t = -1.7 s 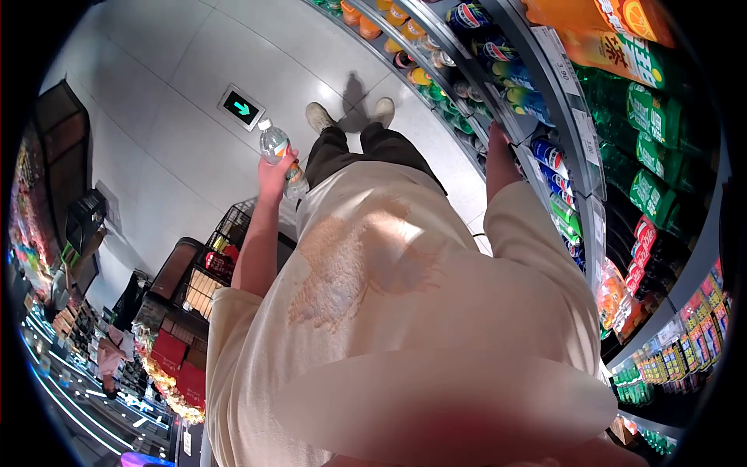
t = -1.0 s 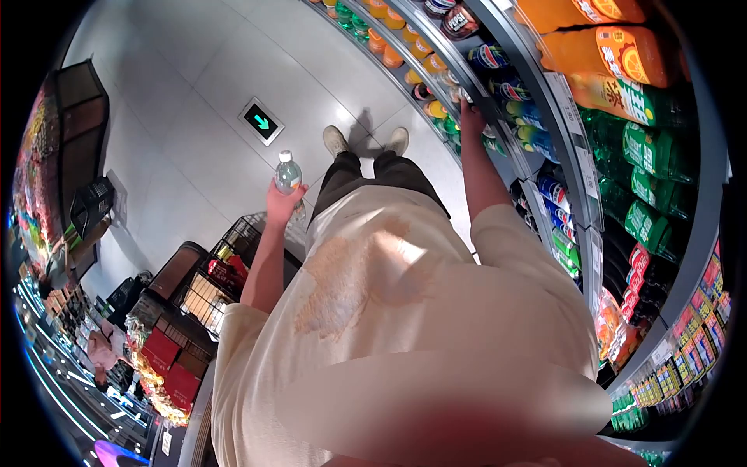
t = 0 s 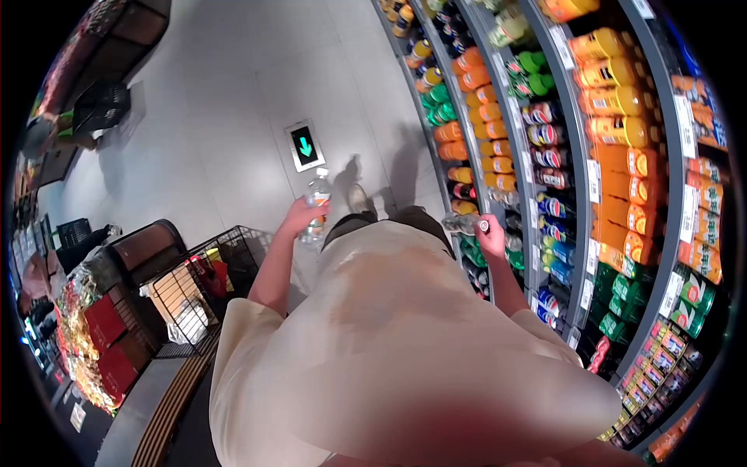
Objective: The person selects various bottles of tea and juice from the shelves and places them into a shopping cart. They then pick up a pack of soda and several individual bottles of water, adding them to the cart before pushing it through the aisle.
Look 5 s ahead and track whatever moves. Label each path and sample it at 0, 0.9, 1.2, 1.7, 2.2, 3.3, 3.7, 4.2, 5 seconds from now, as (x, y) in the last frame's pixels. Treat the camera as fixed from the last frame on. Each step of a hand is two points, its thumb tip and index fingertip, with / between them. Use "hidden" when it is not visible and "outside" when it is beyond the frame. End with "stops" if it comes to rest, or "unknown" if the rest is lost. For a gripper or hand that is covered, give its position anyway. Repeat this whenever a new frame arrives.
clear bottle with green and orange label: (315, 207) outside outside outside outside hidden hidden hidden hidden
clear bottle with green and orange label: (465, 224) (327, 0) outside outside outside hidden hidden hidden outside
left hand: (327, 210)/(323, 203) (289, 6)/(310, 12) outside outside outside unknown
right hand: (476, 226)/(480, 220) outside outside outside outside unknown

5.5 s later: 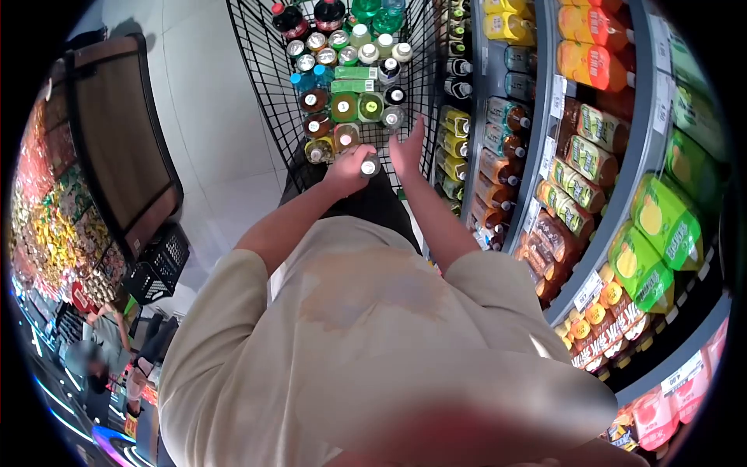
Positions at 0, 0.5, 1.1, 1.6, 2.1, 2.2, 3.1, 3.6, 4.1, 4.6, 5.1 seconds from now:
clear bottle with green and orange label: (368, 166) (403, 145) (404, 138) (407, 134) (407, 134) (407, 134) (403, 120) (396, 113) stops
clear bottle with green and orange label: (393, 117) (393, 117) (393, 117) (394, 107) (408, 105) (407, 102) (403, 87) stops
left hand: (367, 172)/(373, 151) (404, 154)/(405, 131) (406, 151)/(391, 126) (404, 104)/(378, 108) (415, 109)/(408, 89) (412, 112)/(400, 86) (413, 126)/(393, 109) (394, 161)/(379, 129) (292, 206)/(294, 195) (235, 213)/(236, 207) (202, 186)/(206, 182)
right hand: (397, 135)/(420, 115) (425, 182)/(440, 168) (416, 179)/(420, 169) (415, 176)/(417, 168) (416, 176)/(418, 168) (415, 175)/(417, 167) (415, 175)/(417, 168) (415, 174)/(417, 165) (414, 174)/(423, 165) (314, 211)/(323, 192) (319, 209)/(325, 196)

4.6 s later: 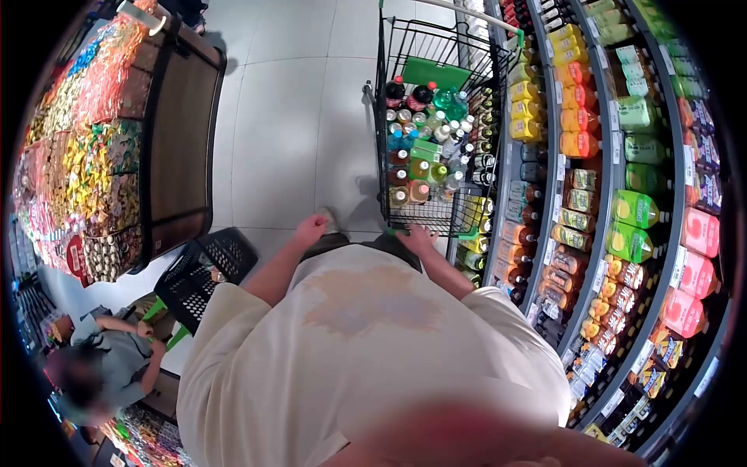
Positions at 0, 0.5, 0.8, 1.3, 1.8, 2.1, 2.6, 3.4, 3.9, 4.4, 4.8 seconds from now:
black wire shopping cart with green trim: (438, 134) (438, 134) (438, 134) (445, 78) (469, 37) (469, 33) (485, 10) outside (487, 4) (482, 19) (485, 36)
left hand: (327, 225)/(326, 221) (301, 192)/(302, 191) (294, 150)/(293, 151) (270, 64)/(270, 68) (279, 1)/(275, 6) outside outside outside outside outside (488, 1)/(501, 13)
right hand: (401, 236)/(409, 224) (404, 237)/(409, 228) (424, 231)/(424, 227) (450, 6)/(468, 12) (446, 3)/(463, 12) (446, 6)/(456, 12) outside/(461, 3) outside outside outside outside

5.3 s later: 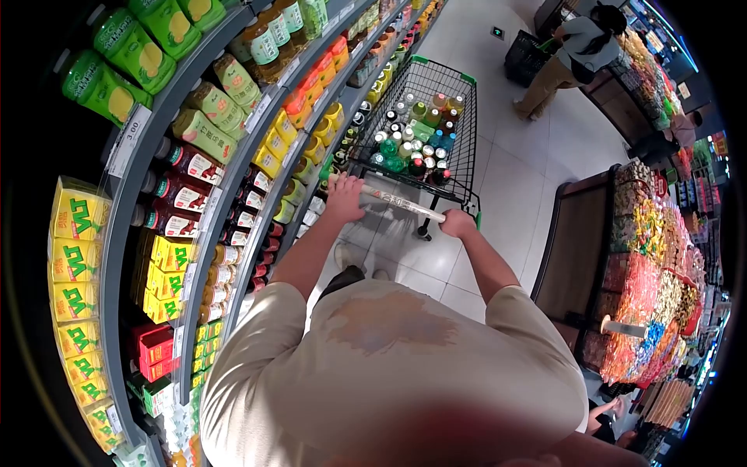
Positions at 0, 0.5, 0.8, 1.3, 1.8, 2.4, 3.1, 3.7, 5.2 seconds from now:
black wire shopping cart with green trim: (418, 131) (420, 131) (425, 134) (426, 135) (423, 140) (423, 147) (405, 149) (405, 145) (415, 137)
left hand: (361, 210)/(362, 181) (360, 213)/(362, 180) (362, 222)/(362, 186) (313, 321)/(311, 318) (315, 323)/(312, 318) (317, 325)/(316, 319) (331, 225)/(330, 215) (336, 178)/(333, 161) (337, 163)/(335, 150)
right hand: (444, 225)/(442, 220) (444, 225)/(442, 219) (447, 227)/(443, 219) (448, 227)/(445, 222) (445, 230)/(443, 225) (443, 241)/(441, 236) (429, 246)/(431, 241) (458, 229)/(464, 225) (466, 209)/(472, 199)

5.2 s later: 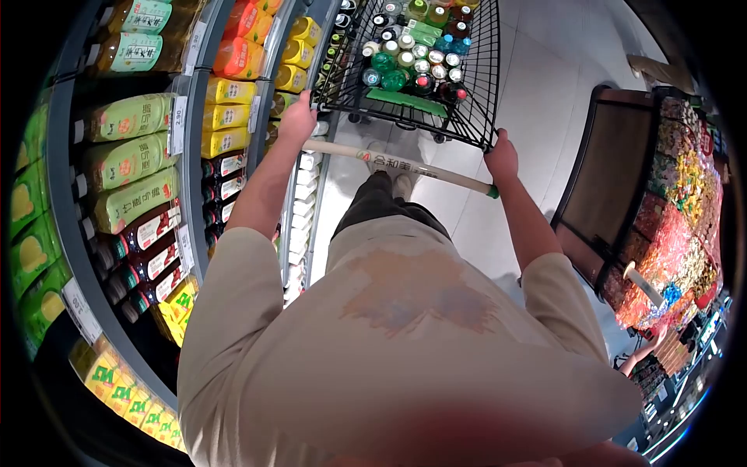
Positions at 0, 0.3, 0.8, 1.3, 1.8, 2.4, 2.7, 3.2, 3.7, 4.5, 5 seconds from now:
black wire shopping cart with green trim: (414, 56) (410, 40) (410, 28) (418, 27) (430, 24) (434, 23) (431, 23) (427, 23) (432, 24) (449, 23) (451, 16)
left hand: (314, 111)/(308, 93) (319, 102)/(313, 84) (322, 80)/(319, 70) (322, 76)/(319, 65) (325, 78)/(320, 61) (325, 74)/(320, 58) (340, 74)/(337, 44) (361, 80)/(360, 72) (360, 78)/(355, 74) (371, 75)/(367, 72) (376, 68)/(371, 66)
right hand: (490, 147)/(499, 134) (493, 135)/(503, 121) (502, 123)/(509, 105) (501, 118)/(510, 104) (500, 119)/(497, 97) (495, 115)/(493, 105) (485, 114)/(486, 102) (478, 109)/(484, 105) (478, 109)/(483, 105) (491, 105)/(491, 101) (493, 99)/(493, 97)

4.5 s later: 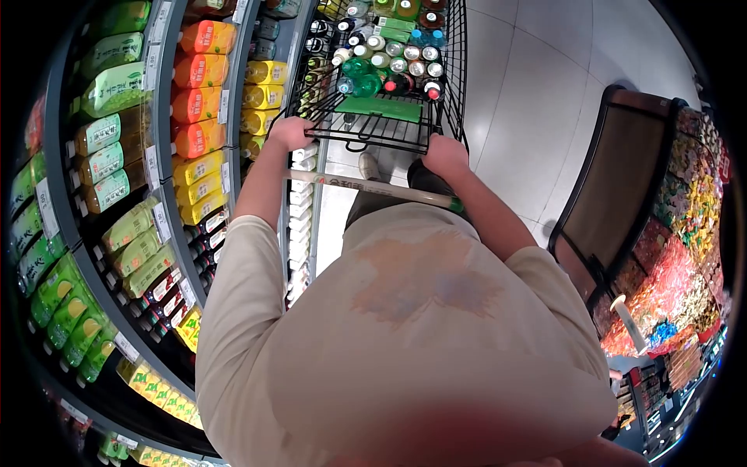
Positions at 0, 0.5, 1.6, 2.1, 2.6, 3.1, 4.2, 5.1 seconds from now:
black wire shopping cart with green trim: (385, 64) (386, 55) (378, 46) (373, 45) (367, 53) stops
left hand: (310, 139)/(308, 134) (313, 132)/(311, 127) (311, 123)/(309, 121) (312, 127)/(311, 119) (287, 123)/(284, 104) (284, 125)/(280, 109) (286, 117)/(284, 105) (288, 117)/(284, 104)
right hand: (431, 156)/(435, 149) (434, 150)/(438, 144) (431, 143)/(440, 136) (432, 144)/(441, 137) (424, 144)/(433, 137) (422, 144)/(431, 138) (427, 137)/(435, 132) (426, 137)/(435, 130)

